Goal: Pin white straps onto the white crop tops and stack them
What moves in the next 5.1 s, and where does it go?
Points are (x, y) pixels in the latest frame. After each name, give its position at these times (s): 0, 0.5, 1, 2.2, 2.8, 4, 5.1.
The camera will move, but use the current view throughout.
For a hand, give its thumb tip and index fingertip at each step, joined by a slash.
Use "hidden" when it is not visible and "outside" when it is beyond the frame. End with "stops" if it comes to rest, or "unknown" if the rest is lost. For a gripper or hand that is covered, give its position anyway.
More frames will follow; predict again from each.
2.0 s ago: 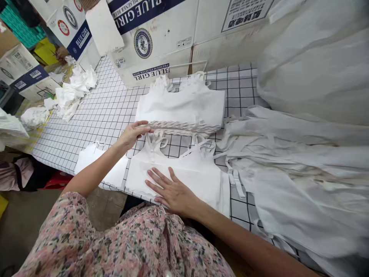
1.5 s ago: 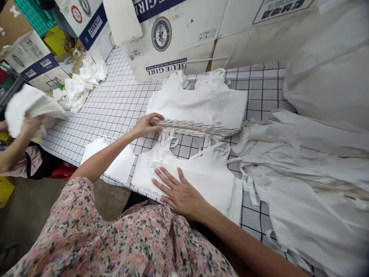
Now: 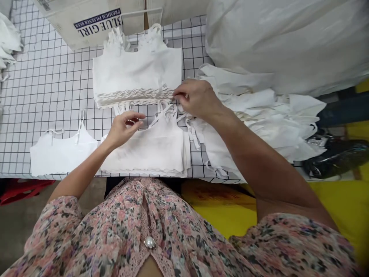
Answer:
white strap: (164, 112) (163, 102) (166, 104) (170, 107) (173, 105) (159, 119) (161, 134)
left hand: (143, 123)/(147, 119) (157, 107)/(157, 113) (172, 92)/(167, 97) (170, 101)/(173, 95) (171, 112)/(168, 117) (155, 146)/(151, 140) (157, 144)/(160, 147)
right hand: (173, 96)/(169, 101) (160, 103)/(164, 107) (164, 112)/(167, 118) (167, 112)/(169, 115) (168, 111)/(168, 115) (164, 125)/(163, 127) (163, 146)/(161, 148)

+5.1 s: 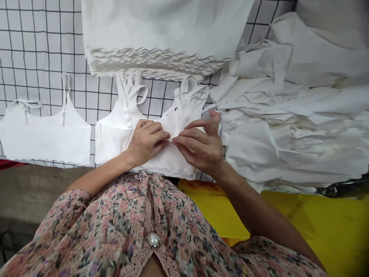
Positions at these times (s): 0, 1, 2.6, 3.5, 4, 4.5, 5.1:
white strap: (176, 127) (175, 128) (179, 106) (178, 110) (178, 110) (178, 110) hidden
left hand: (164, 136)/(167, 138) (165, 135)/(166, 139) (166, 129)/(163, 132) (152, 151)/(155, 125) (131, 142)/(117, 119) (118, 138)/(106, 112) (237, 157)/(234, 131)
right hand: (174, 141)/(172, 145) (174, 140)/(171, 144) (175, 76)/(189, 73) (165, 149)/(187, 127) (159, 146)/(184, 124) (264, 149)/(260, 136) unknown

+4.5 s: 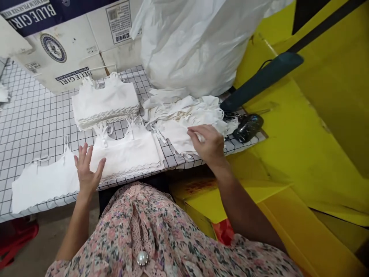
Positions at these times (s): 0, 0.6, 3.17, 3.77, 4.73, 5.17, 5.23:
white crop top: (180, 137) (218, 79) (110, 72) (116, 82) (124, 95) (98, 61) (90, 66)
left hand: (105, 159)/(95, 144) (147, 133)/(148, 127) (74, 31)/(82, 46) unknown
right hand: (182, 134)/(181, 131) (230, 24)/(229, 46) (120, 95)/(126, 90) (110, 18)/(101, 44) unknown

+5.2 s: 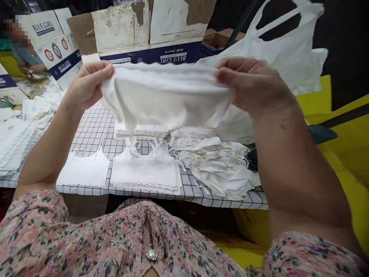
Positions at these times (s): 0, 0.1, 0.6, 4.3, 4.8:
white crop top: (167, 96) (161, 98) (149, 92) (153, 120) (150, 160)
left hand: (116, 65)/(109, 78) (111, 57)/(104, 71) (108, 60)/(103, 74) (119, 110)/(121, 111) (114, 175)/(123, 172)

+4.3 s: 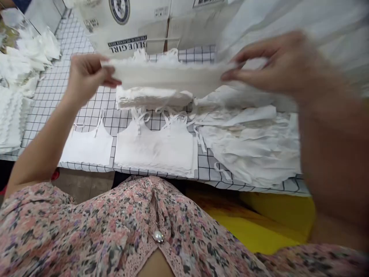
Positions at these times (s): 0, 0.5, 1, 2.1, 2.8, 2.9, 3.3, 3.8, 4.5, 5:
white crop top: (167, 81) (159, 142) (158, 149) (158, 152) stops
white strap: hidden (141, 114) (141, 114) (139, 117) (125, 111) (128, 129) (137, 126) (141, 123) (136, 131) (144, 129)
left hand: (111, 65)/(115, 67) (116, 155)/(125, 151) (117, 158)/(125, 158) (149, 155)/(140, 138) (125, 115)/(138, 127) (129, 114)/(135, 122) (135, 117)/(139, 119) (135, 116)/(142, 124) (140, 133)/(138, 134) (145, 141)/(142, 136)
right hand: (215, 76)/(223, 69) (199, 153)/(196, 155) (191, 170)/(186, 161) (141, 111)/(145, 117) (133, 113)/(127, 116) (133, 132)/(133, 132) (143, 121)/(142, 119) (137, 128)/(147, 133) (136, 134)/(135, 135) (145, 131)/(147, 134)

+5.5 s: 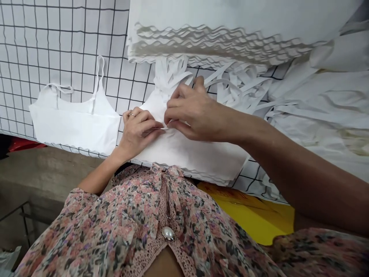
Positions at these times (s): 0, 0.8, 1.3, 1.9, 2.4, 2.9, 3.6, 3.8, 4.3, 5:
white strap: (166, 123) (164, 124) (158, 124) (162, 103) (167, 96) (167, 96) hidden hidden hidden hidden
white strap: (219, 75) (219, 75) (219, 75) (219, 75) (219, 75) (219, 75) (226, 78) (240, 81) (241, 69) (363, 108)
left hand: (164, 129)/(162, 128) (164, 131)/(161, 131) (162, 131)/(155, 132) (157, 132)/(148, 134) (152, 125)/(149, 111) (157, 149)/(152, 118) (244, 80)/(215, 97) (268, 75)/(220, 91) outside/(289, 7) (321, 99)/(349, 97)
right hand: (162, 122)/(171, 129) (155, 127)/(168, 128) (151, 126)/(161, 127) (155, 81)/(166, 69) (173, 38)/(158, 32) (197, 157)/(228, 135) (227, 70)/(216, 74) (234, 81)/(215, 89) (217, 103)/(201, 109) (335, 132)/(272, 117)

